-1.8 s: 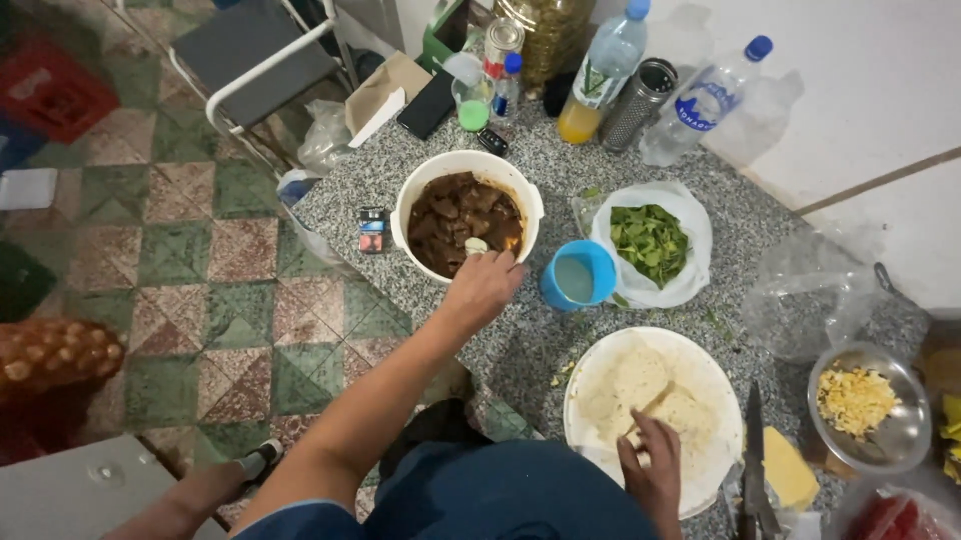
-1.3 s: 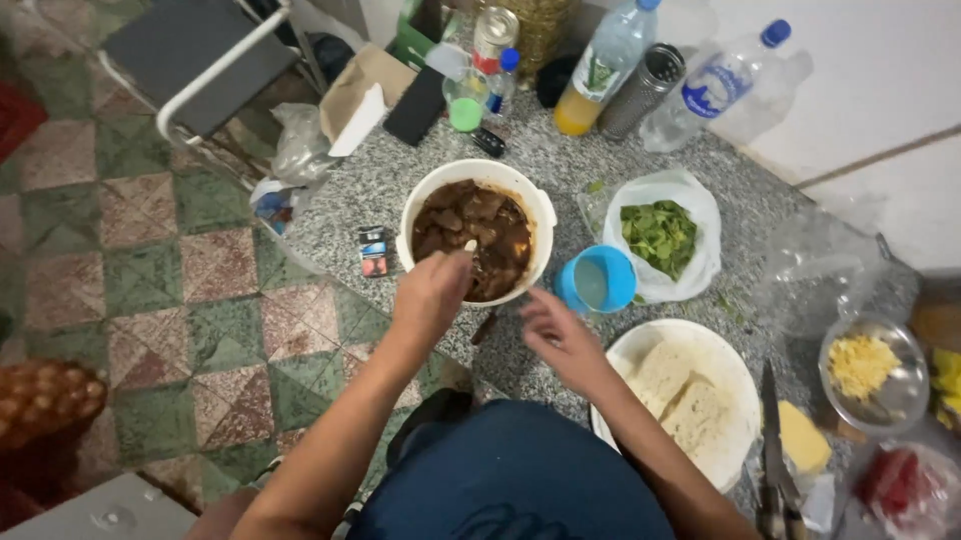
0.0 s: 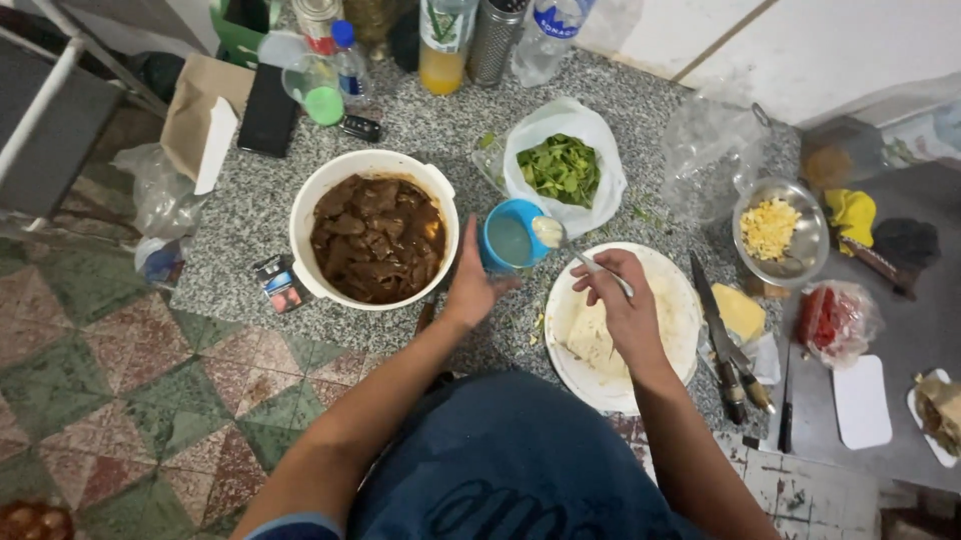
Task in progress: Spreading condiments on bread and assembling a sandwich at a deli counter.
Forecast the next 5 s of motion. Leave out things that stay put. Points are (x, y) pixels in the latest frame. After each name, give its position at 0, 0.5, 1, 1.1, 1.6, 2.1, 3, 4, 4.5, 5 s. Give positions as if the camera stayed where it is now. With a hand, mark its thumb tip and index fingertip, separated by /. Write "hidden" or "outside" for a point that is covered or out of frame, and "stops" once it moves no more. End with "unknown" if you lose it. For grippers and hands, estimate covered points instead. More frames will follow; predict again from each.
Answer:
blue plastic cup: (514, 235) (526, 241) (534, 258) (535, 255) (552, 267) (561, 272) (560, 320) (556, 342) stops
metal spoon: (578, 256) (556, 252) (556, 277) (568, 275) (575, 281) (587, 290) (685, 350) (682, 337) (691, 332) (682, 344)
left hand: (525, 283)/(471, 217) (529, 283)/(506, 224) (530, 283)/(516, 223) (531, 284)/(517, 223) (535, 293)/(547, 232) (549, 301)/(553, 234) (567, 356)/(537, 303) (565, 379)/(533, 327) stops
right hand: (598, 268)/(597, 257) (569, 251)/(563, 246) (575, 280)/(567, 269) (582, 282)/(577, 270) (593, 282)/(584, 281) (629, 302)/(621, 295) (729, 365)/(720, 359) (714, 355)/(706, 346) (726, 354)/(716, 344) (714, 357)/(704, 350)

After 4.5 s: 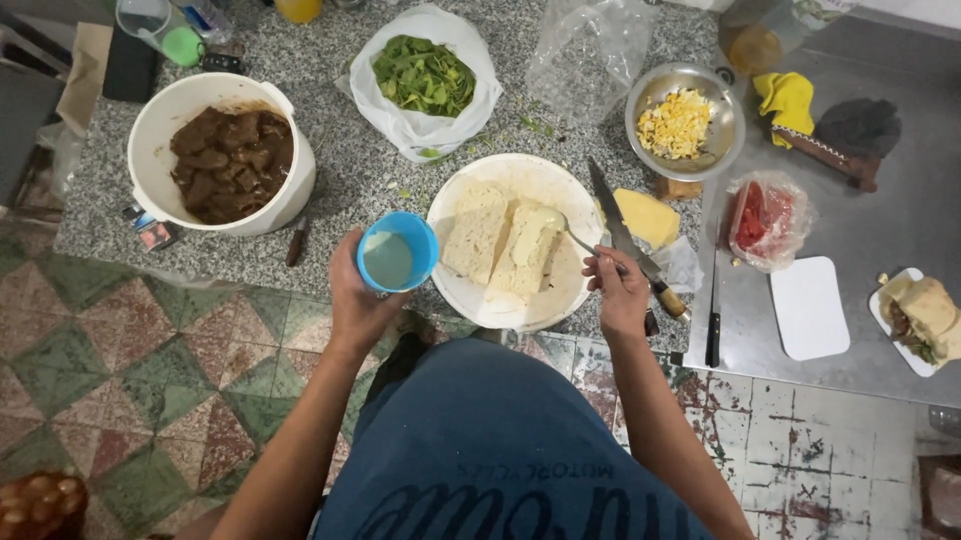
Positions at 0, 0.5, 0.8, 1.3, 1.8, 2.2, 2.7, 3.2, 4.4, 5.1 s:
metal spoon: (580, 241) (571, 255) (574, 240) (576, 247) (581, 243) (566, 263) (551, 296) (539, 303) (562, 298) (555, 304)
right hand: (606, 257)/(599, 248) (595, 262)/(587, 256) (598, 250)/(592, 241) (598, 263)/(595, 253) (613, 262)/(609, 252) (590, 275)/(586, 270) (579, 309)/(573, 301) (565, 327)/(556, 312) (588, 330)/(582, 314) (585, 336)/(577, 319)

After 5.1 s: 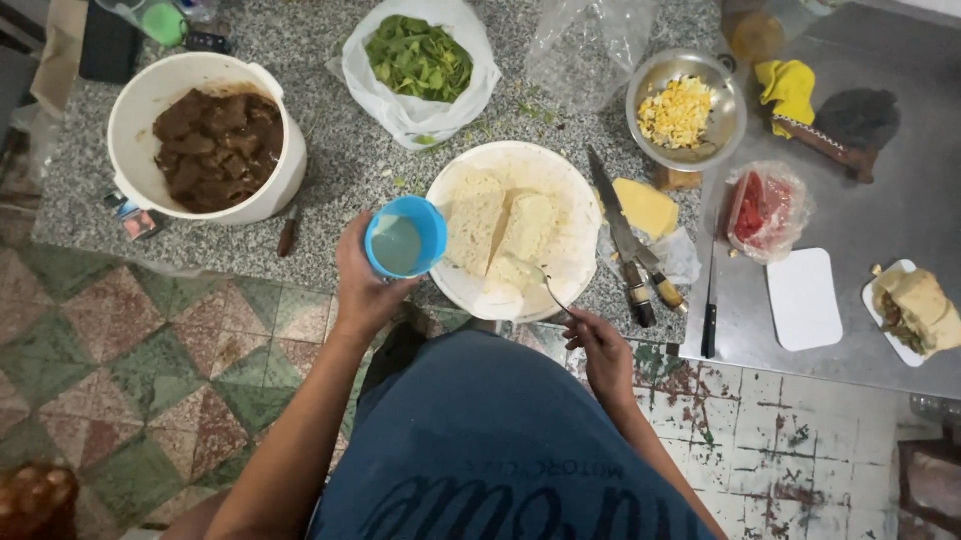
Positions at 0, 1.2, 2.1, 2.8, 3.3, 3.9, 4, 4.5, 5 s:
blue plastic cup: (405, 239) (419, 224) (367, 181) (352, 173) stops
metal spoon: (553, 294) (451, 227) (507, 220) (499, 255) (505, 246) (503, 237) (497, 244) (495, 239) (479, 256)
left hand: (423, 277)/(368, 219) (423, 254)/(390, 187) (375, 219)/(341, 164) (353, 212)/(329, 165) (356, 212)/(338, 165) (364, 209)/(332, 144) stops
right hand: (582, 326)/(575, 309) (462, 236)/(454, 232) (538, 236)/(531, 230) (521, 282)/(521, 272) (518, 271)/(517, 267) (515, 264)/(512, 259) (509, 271)/(506, 268) (513, 261)/(508, 257) (482, 288)/(490, 283)

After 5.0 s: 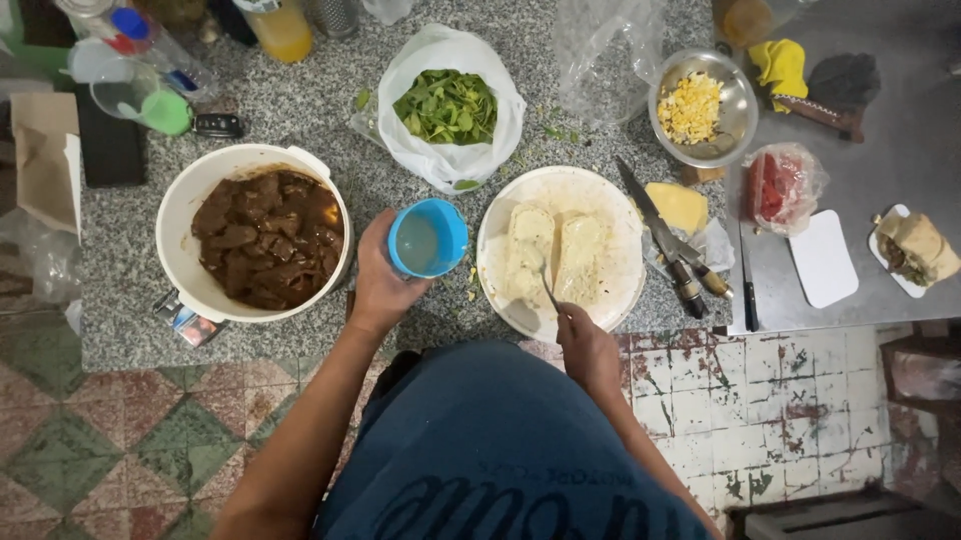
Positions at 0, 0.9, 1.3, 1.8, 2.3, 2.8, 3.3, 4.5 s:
blue plastic cup: (426, 239) (429, 238) (435, 236) (432, 238) (433, 242) (454, 260) (476, 295) (488, 306)
metal spoon: (547, 288) (563, 265) (561, 251) (566, 281) (601, 283) (613, 277) (608, 292) (618, 291)
left hand: (439, 276)/(394, 220) (442, 276)/(403, 221) (439, 271)/(407, 224) (441, 276)/(403, 221) (441, 277)/(399, 221) (460, 296)/(425, 254) (493, 330)/(439, 278) (511, 338)/(451, 294)
right hand: (559, 320)/(561, 311) (578, 290)/(572, 279) (576, 272)/(567, 263) (585, 311)/(575, 298) (617, 314)/(611, 304) (631, 305)/(621, 296) (630, 306)/(616, 302) (631, 320)/(622, 302)

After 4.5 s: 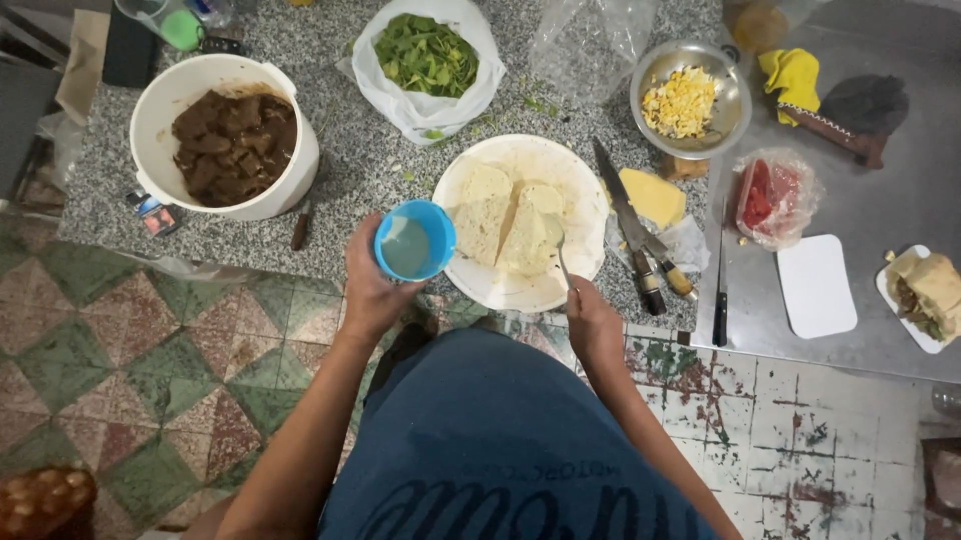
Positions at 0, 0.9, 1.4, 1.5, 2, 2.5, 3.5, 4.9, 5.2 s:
blue plastic cup: (414, 241) (410, 245) (431, 249) (431, 248) (427, 240) (398, 238) stops
metal spoon: (562, 261) (555, 290) (469, 261) (454, 259) (461, 260) (505, 246) (524, 259) (523, 271) (534, 219)
left hand: (433, 279)/(379, 221) (427, 282)/(374, 224) (444, 283)/(400, 221) (442, 277)/(398, 219) (432, 269)/(395, 212) (412, 273)/(362, 217) (407, 272)/(359, 219) stops
right hand: (569, 293)/(565, 275) (569, 326)/(569, 309) (484, 273)/(477, 263) (466, 268)/(469, 265) (493, 258)/(489, 255) (534, 256)/(531, 252) (556, 276)/(550, 268) (554, 285)/(549, 280) (563, 234)/(554, 233)

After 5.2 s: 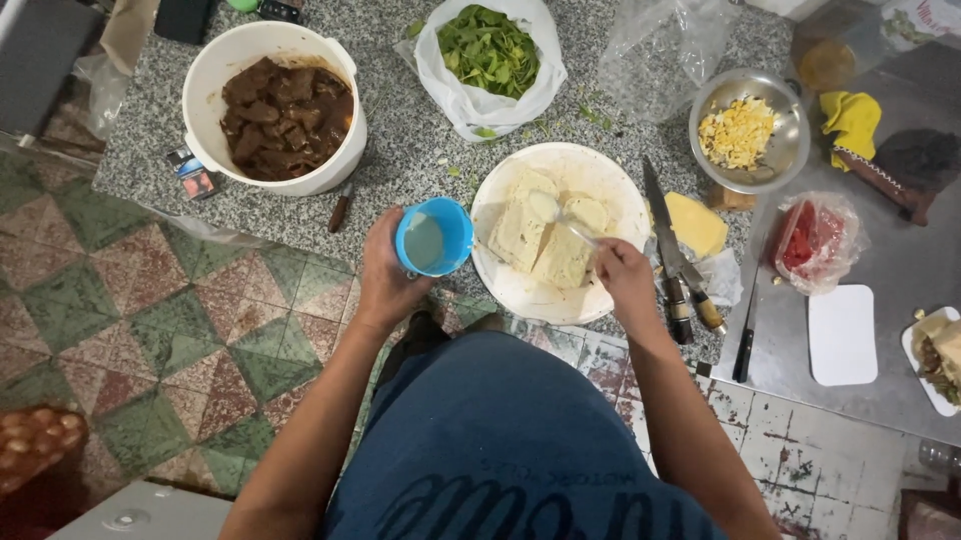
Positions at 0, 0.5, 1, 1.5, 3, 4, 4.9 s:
metal spoon: (575, 229) (567, 262) (546, 268) (543, 275) (562, 252) (571, 209) (608, 285)
right hand: (604, 250)/(594, 246) (596, 278)/(590, 276) (576, 283)/(567, 279) (570, 293)/(565, 286) (589, 281)/(582, 269) (590, 231)/(586, 223) (629, 315)/(621, 306)

